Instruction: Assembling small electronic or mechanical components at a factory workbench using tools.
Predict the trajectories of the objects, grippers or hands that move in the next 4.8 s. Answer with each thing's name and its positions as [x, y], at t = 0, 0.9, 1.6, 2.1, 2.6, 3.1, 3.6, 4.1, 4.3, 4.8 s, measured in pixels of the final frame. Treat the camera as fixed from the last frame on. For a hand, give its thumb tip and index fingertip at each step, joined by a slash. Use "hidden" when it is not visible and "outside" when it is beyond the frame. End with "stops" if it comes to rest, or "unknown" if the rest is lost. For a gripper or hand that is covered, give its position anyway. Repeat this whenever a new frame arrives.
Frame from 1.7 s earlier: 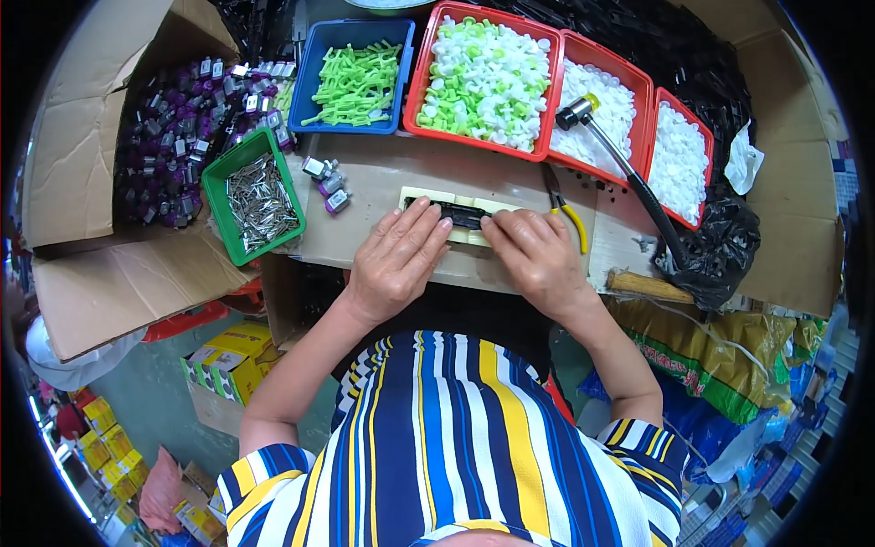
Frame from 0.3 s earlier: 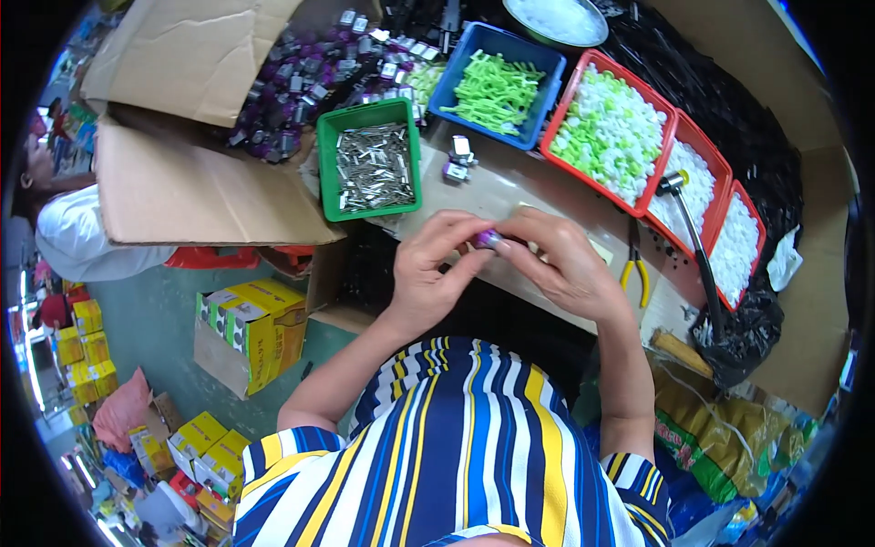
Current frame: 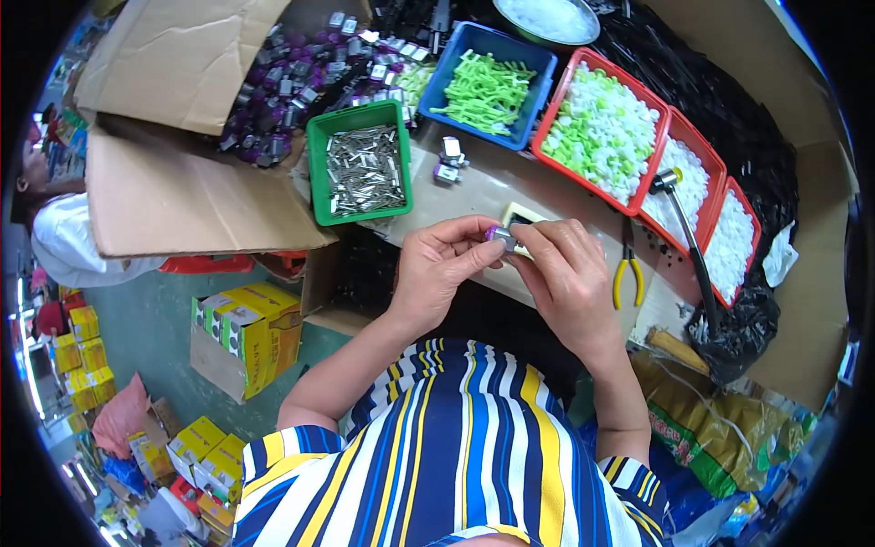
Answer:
small silver motor with purple cap: [502, 238] [523, 226] stops
small white plastic gear: hidden hidden hidden hidden [556, 180] [541, 221] [547, 227] [542, 248] [542, 255] [544, 260]
thin metal pin: hidden hidden hidden hidden hidden [531, 233] [539, 236] [537, 244] [541, 251] [545, 255]
left hand: [495, 248]/[500, 226] [515, 255]/[523, 230] [503, 250]/[514, 229] [377, 169]/[373, 159] [407, 179]/[405, 176] [519, 246]/[518, 237] [525, 251]/[525, 243] [525, 256]/[528, 232] [537, 266]/[547, 238] [540, 272]/[548, 246]
right hand: [514, 261]/[518, 229] [533, 245]/[538, 222] [609, 172]/[612, 160] [606, 159]/[608, 156] [562, 185]/[565, 181] [546, 229]/[554, 220] [553, 236]/[560, 228] [552, 256]/[558, 245] [550, 263]/[556, 254] [553, 265]/[559, 254]

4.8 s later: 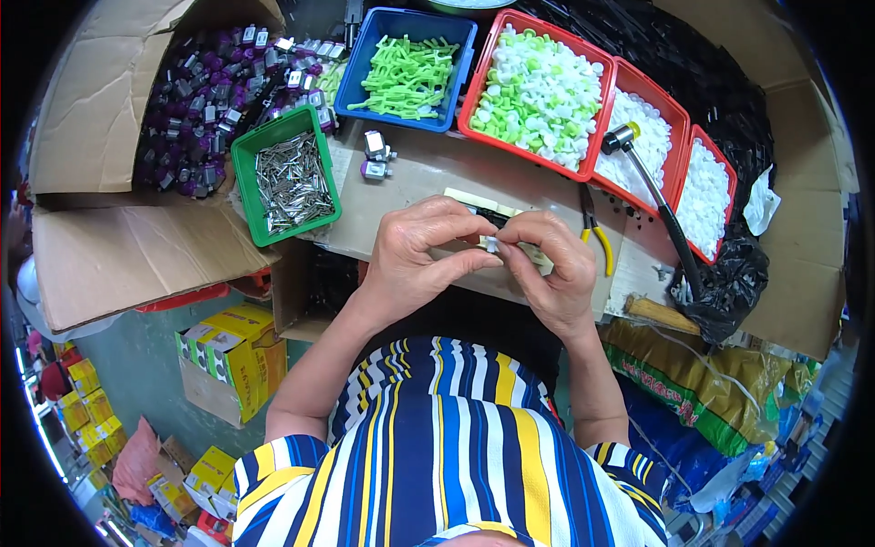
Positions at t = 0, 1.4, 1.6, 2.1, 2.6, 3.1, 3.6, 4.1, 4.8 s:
small white plastic gear: [491, 245] [481, 220] [481, 220] [482, 220] [483, 220] [489, 223] [484, 222] stops
left hand: [488, 259]/[493, 230] [478, 253]/[484, 226] [476, 253]/[488, 227] [478, 256]/[484, 228] [475, 254]/[486, 230] [472, 254]/[481, 236] [468, 255]/[479, 237] [478, 252]/[488, 229] [327, 188]/[326, 171]
right hand: [502, 249]/[505, 237] [500, 225]/[504, 217] [501, 224]/[505, 217] [499, 227]/[503, 217] [499, 227]/[505, 218] [502, 224]/[508, 216] [498, 225]/[502, 216] [504, 224]/[510, 217] [652, 157]/[653, 147]

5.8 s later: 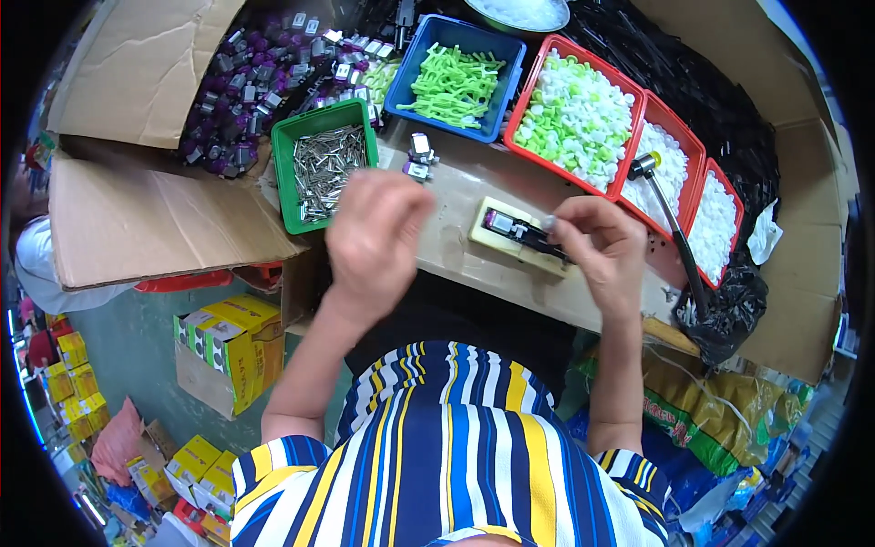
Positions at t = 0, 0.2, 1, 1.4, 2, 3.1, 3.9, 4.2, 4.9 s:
small white plastic gear: [548, 223] [514, 236] [520, 248] [526, 252] [531, 238] [523, 236] [531, 237] stops
left hand: [419, 198]/[415, 194] [500, 259]/[506, 249] [492, 262]/[519, 260] [524, 273]/[517, 222] [513, 271]/[519, 228] [508, 268]/[520, 249] [369, 186]/[371, 166] [342, 173]/[340, 162] [324, 174]/[321, 168]
right hand: [563, 222]/[562, 213] [522, 236]/[525, 223] [520, 255]/[525, 239] [533, 265]/[535, 253] [538, 253]/[542, 244] [538, 249]/[543, 239] [707, 239]/[710, 229] [715, 237]/[721, 234] [626, 237]/[635, 234]

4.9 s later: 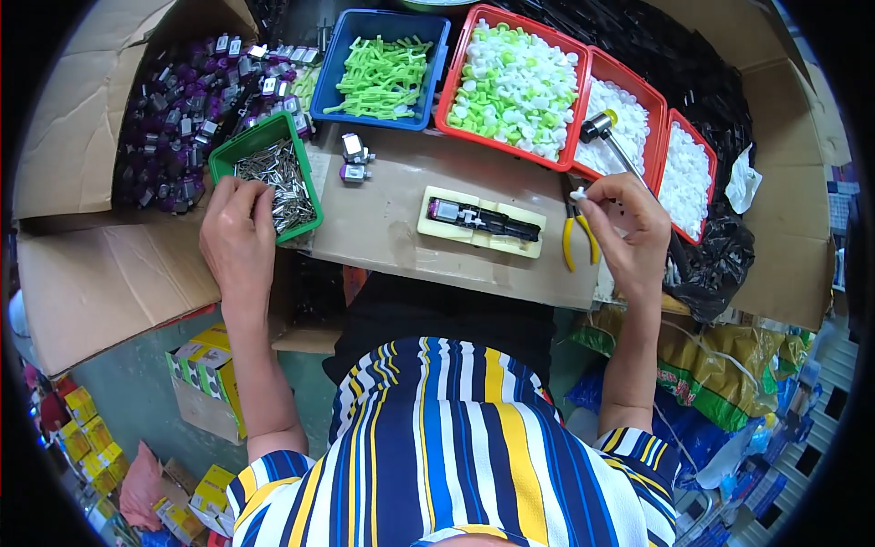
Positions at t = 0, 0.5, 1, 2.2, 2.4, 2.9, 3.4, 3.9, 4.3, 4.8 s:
small white plastic gear: [578, 196] [492, 233] [479, 237] [470, 257] [475, 257] [482, 256] [494, 228] stops
left hand: [264, 194]/[260, 189] [462, 263]/[469, 258] [463, 262]/[469, 258] [474, 281]/[474, 237] [478, 280]/[479, 237] [487, 278]/[488, 237] [470, 265]/[473, 232] [476, 267]/[480, 240] [473, 262]/[484, 238] [471, 261]/[482, 234]
right hand: [586, 204]/[595, 199] [496, 244]/[502, 233] [486, 250]/[490, 236] [486, 266]/[489, 250] [483, 267]/[486, 253] [491, 267]/[496, 253] [507, 236]/[508, 226] [500, 232]/[503, 223] [499, 231]/[502, 222] [508, 228]/[505, 211]

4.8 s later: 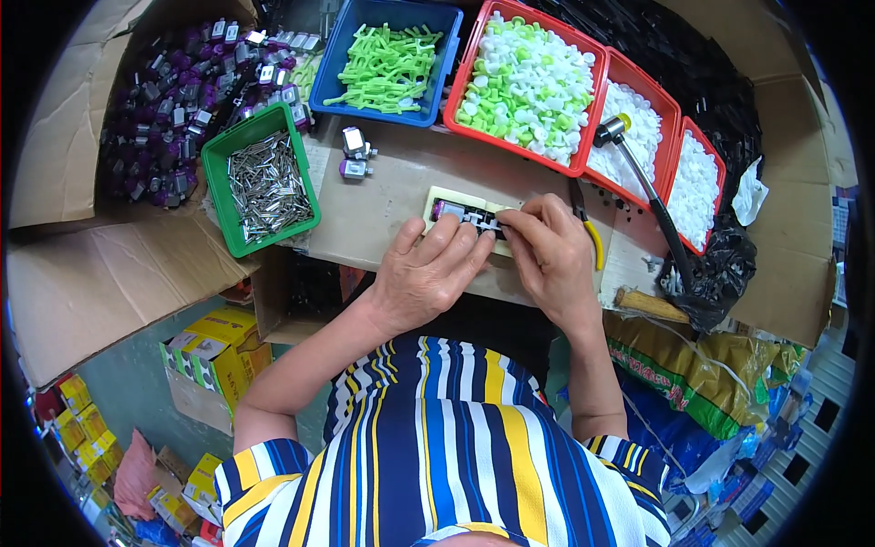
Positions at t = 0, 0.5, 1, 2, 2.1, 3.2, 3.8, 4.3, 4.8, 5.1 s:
green plastic plunger rod: hidden hidden hidden hidden hidden [391, 23] [386, 26] outside outside [461, 24]
gray plastic cylinder with nozzle: [651, 263] [651, 263] [651, 263] hidden hidden [631, 252] [626, 256] [619, 254] [632, 259] [611, 218]
left hand: [473, 263]/[486, 236] [475, 265]/[486, 237] [459, 261]/[476, 233] [393, 108]/[400, 94] [386, 77]/[394, 68] [380, 21]/[368, 15] [369, 23]/[366, 19] outside outside [434, 9]/[432, 5]
right hand: [513, 232]/[511, 214] [516, 237]/[509, 218] [515, 250]/[500, 221] [629, 244]/[638, 248] [627, 242]/[637, 248] [633, 248]/[640, 241] [625, 257]/[631, 247] [617, 255]/[623, 249] [628, 265]/[636, 257] [616, 230]/[626, 215]

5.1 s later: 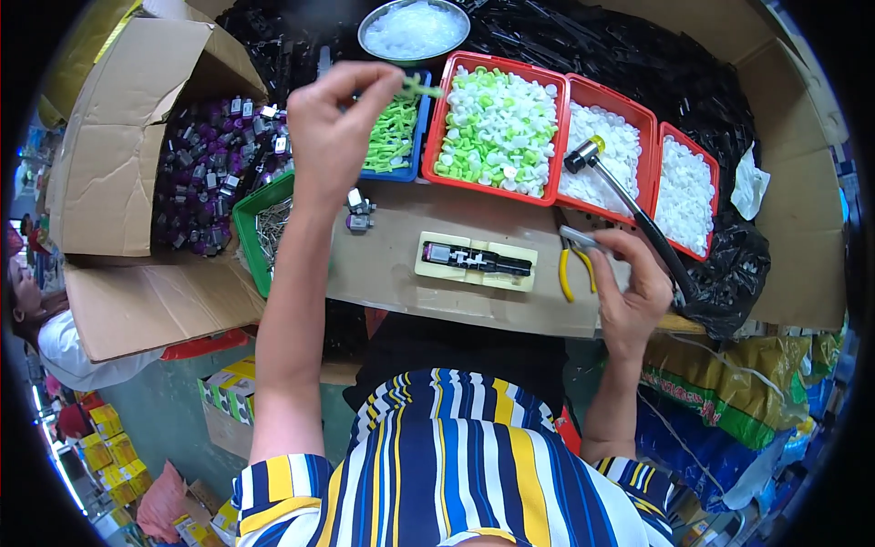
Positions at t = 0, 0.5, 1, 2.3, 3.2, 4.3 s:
green plastic plunger rod: [420, 89] [477, 215] [488, 220] [483, 246] [487, 257] [483, 258]
gray plastic cylinder with nozzle: [578, 238] [520, 227] [527, 233] [508, 253] [512, 268] [511, 267]
left hand: [394, 81]/[394, 76] [456, 205]/[462, 198] [468, 208]/[472, 199] [474, 245]/[476, 234] [477, 265]/[481, 246] [472, 287]/[477, 271]
right hand: [596, 249]/[602, 233] [535, 243]/[542, 221] [543, 248]/[549, 230] [521, 271]/[524, 252] [526, 288]/[528, 256] [525, 287]/[526, 254]

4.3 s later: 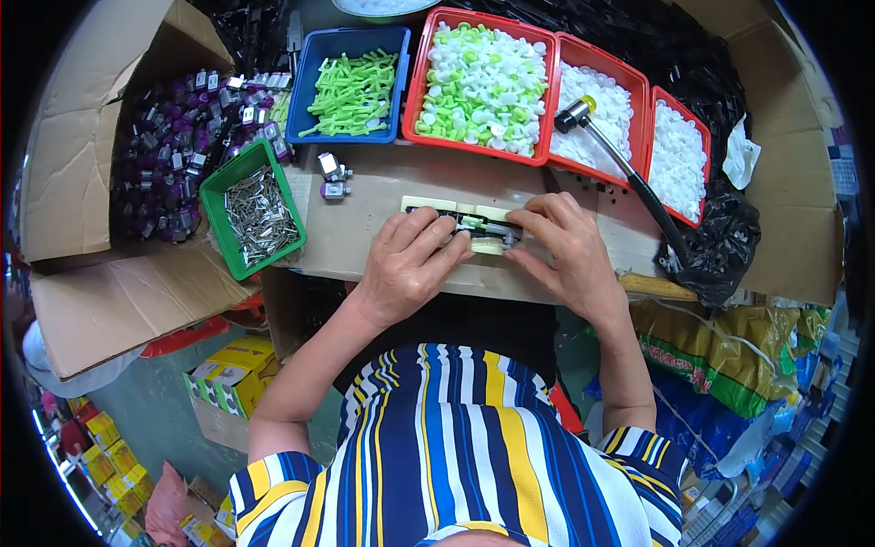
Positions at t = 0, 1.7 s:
left hand: [459, 254]/[465, 238] [405, 226]/[409, 210]
right hand: [516, 253]/[516, 218] [632, 23]/[630, 4]

